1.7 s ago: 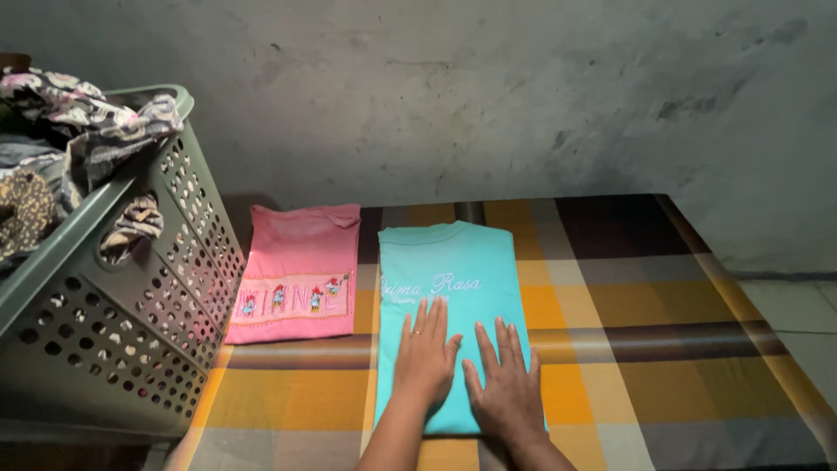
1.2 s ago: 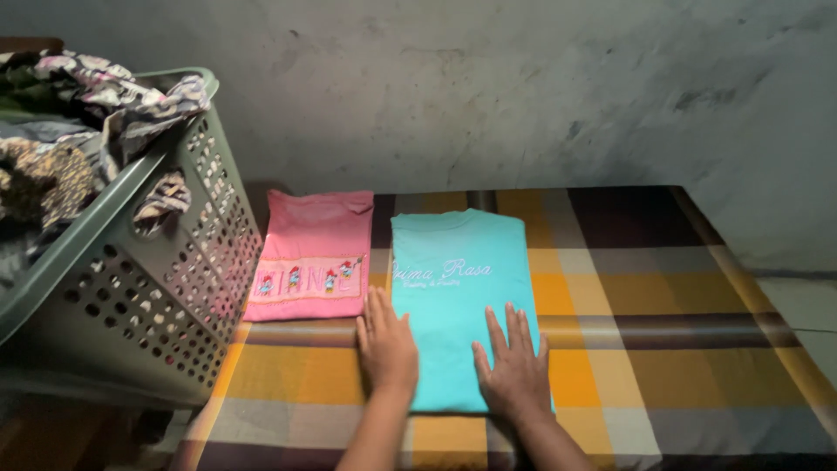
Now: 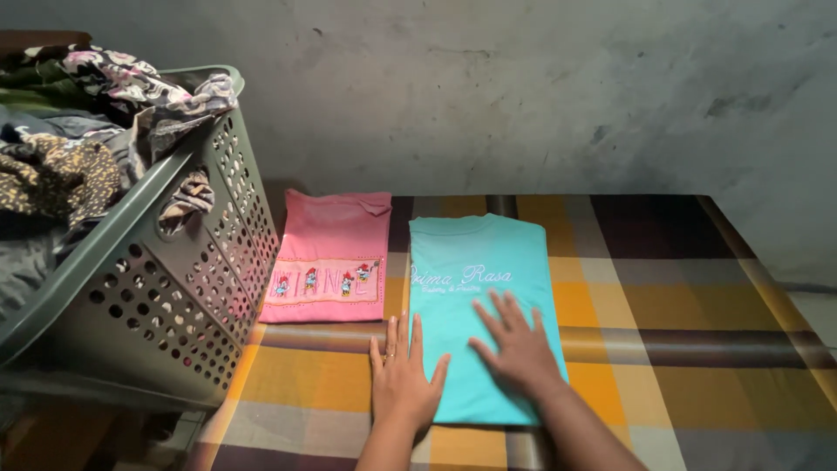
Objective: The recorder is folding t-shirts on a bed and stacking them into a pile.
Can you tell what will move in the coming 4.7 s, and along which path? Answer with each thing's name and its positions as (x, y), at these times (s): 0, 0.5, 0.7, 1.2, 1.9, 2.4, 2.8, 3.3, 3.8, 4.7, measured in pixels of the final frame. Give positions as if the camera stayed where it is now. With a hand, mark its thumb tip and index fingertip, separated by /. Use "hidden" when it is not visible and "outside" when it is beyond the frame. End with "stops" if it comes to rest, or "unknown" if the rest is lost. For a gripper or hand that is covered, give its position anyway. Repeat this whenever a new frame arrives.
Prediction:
turquoise t-shirt with white lettering: (483, 317) (483, 317) (483, 317) (483, 317) (483, 317) (484, 315) (496, 312) (462, 252) (358, 148) (348, 243)
left hand: (448, 357)/(412, 314) (459, 363)/(411, 313) (460, 363)/(411, 313) (460, 371)/(407, 320) (463, 376)/(403, 322) (433, 356)/(401, 327) (442, 347)/(420, 346) (368, 239)/(381, 235) (291, 173)/(277, 132) (307, 316)/(302, 297)
right hand: (471, 344)/(472, 300) (467, 304)/(464, 271) (530, 266)/(545, 240) (421, 325)/(402, 299) (436, 278)/(438, 245) (533, 330)/(563, 306) (542, 339)/(554, 327) (514, 206)/(510, 220) (384, 144)/(382, 124) (381, 275)/(390, 271)

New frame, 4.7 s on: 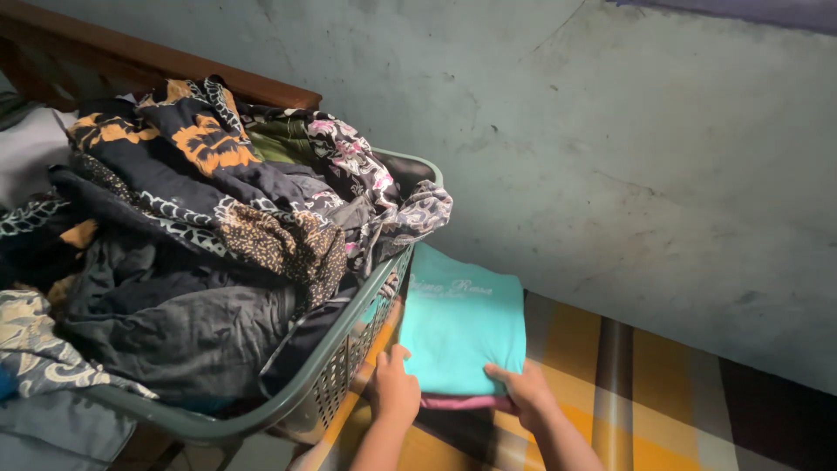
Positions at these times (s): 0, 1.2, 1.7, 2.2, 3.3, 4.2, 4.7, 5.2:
turquoise t-shirt with white lettering: (463, 324) (447, 353) (454, 370) stops
black t-shirt with white print: (180, 322) (180, 322) (180, 322) (180, 322) (246, 300) (399, 40) (827, 261) outside
left hand: (403, 378)/(405, 357) (403, 382)/(401, 353) (443, 393)/(423, 352) (479, 338)/(452, 294) (210, 299)/(194, 292) (316, 113)/(320, 112) (685, 150)/(706, 129) (611, 259)/(608, 269)
right hand: (485, 368)/(491, 365) (472, 415)/(499, 381) (443, 410)/(457, 366) (479, 309)/(512, 277) (247, 352)/(242, 285) unknown

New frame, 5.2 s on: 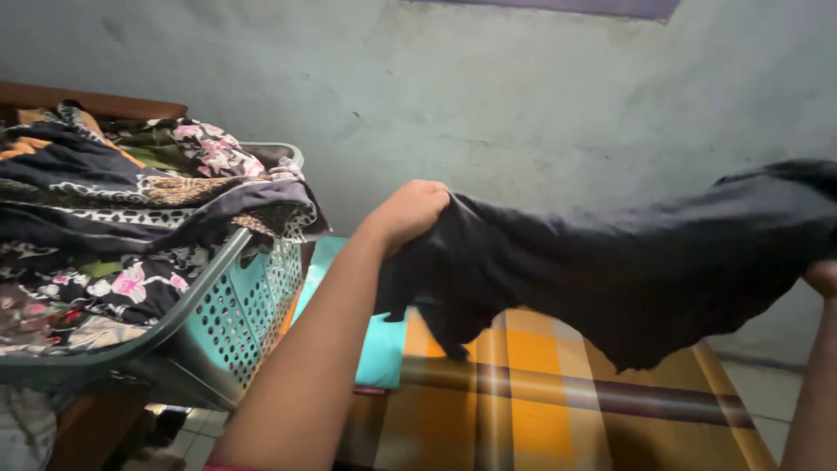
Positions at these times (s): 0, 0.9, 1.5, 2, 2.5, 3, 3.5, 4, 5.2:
black t-shirt with white print: (602, 268) (513, 389) (529, 308) (559, 212) (497, 321) (493, 346) (504, 343) (535, 334) (525, 331)
left hand: (436, 193)/(440, 202) (409, 365)/(392, 356) (476, 309)/(468, 297) (420, 146)/(435, 102) (405, 349)/(408, 335) (489, 393)/(492, 386) (567, 377)/(584, 360) (617, 344)/(619, 302) (364, 310)/(372, 288)

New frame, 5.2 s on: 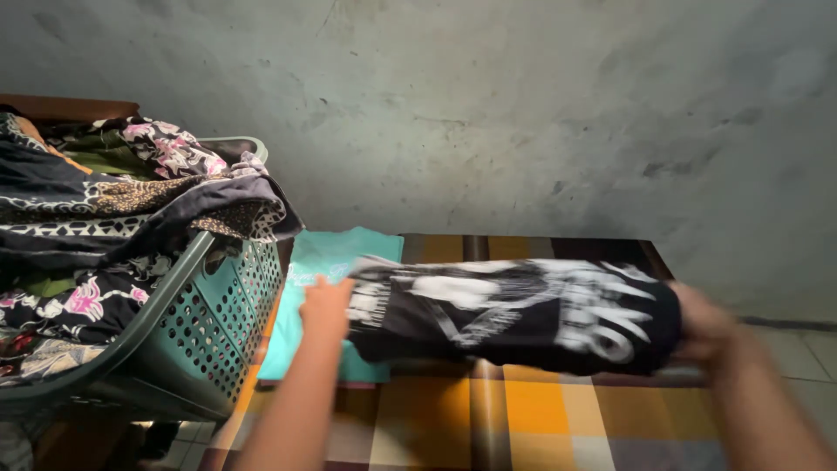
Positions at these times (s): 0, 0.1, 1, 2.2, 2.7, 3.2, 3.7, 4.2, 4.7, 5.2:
black t-shirt with white print: (510, 311) (521, 288) (553, 347) (494, 365) (525, 330) (497, 355) (516, 341) (492, 368) (550, 311) (669, 156)
left hand: (338, 309)/(345, 286) (307, 305)/(309, 270) (550, 302)/(560, 268) (463, 259)/(467, 237) (532, 332)/(522, 306) (558, 371)/(555, 361) (586, 397)/(578, 384) (456, 314)/(470, 318) (405, 309)/(395, 279) (448, 73)/(433, 83)
right hand: (681, 274)/(660, 283) (714, 272)/(694, 280) (521, 292)/(497, 296) (507, 293)/(492, 284) (550, 257)/(530, 253) (532, 289)/(518, 285) (494, 291)/(494, 262) (518, 315)/(510, 319) (815, 140)/(785, 152) outside/(796, 209)

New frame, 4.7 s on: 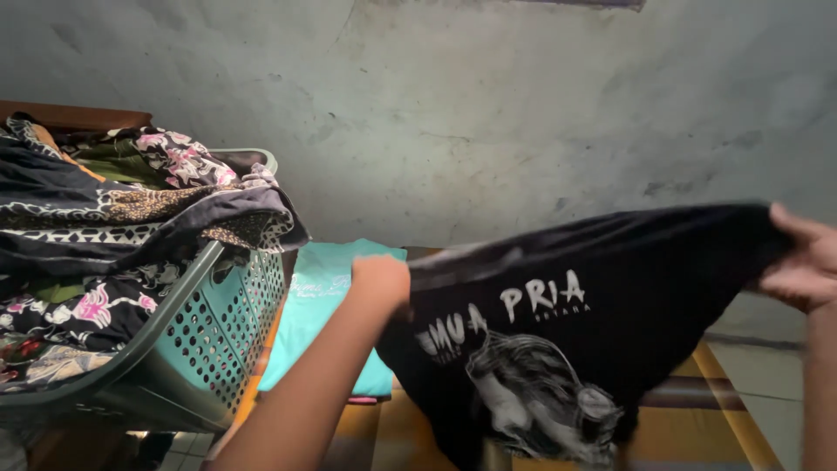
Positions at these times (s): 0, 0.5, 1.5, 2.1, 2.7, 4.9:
black t-shirt with white print: (556, 327) (673, 183) (514, 343) (522, 344) (519, 345) (529, 212)
left hand: (412, 321)/(403, 291) (465, 98)/(449, 105) (471, 390)/(470, 359) (415, 406)/(406, 379) (362, 398)/(358, 386) (312, 181)/(316, 179)
right hand: (808, 173)/(780, 183) (832, 264)/(792, 236) (671, 385)/(674, 375) (731, 389)/(749, 395) (728, 420)/(747, 426) (825, 315)/(800, 310)

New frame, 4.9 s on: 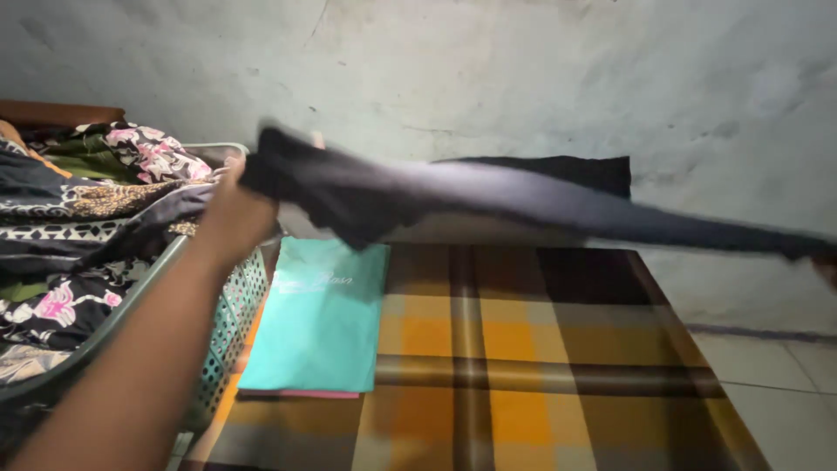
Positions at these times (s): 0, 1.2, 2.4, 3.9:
black t-shirt with white print: (510, 203) (495, 286) (496, 288) (482, 321)
left hand: (284, 172)/(289, 171) (332, 242)/(347, 259) (314, 275)/(305, 252) (472, 355)/(458, 317)
right hand: (805, 303)/(782, 298) (667, 293)/(660, 311) (688, 321)/(712, 328) (515, 373)/(514, 338)

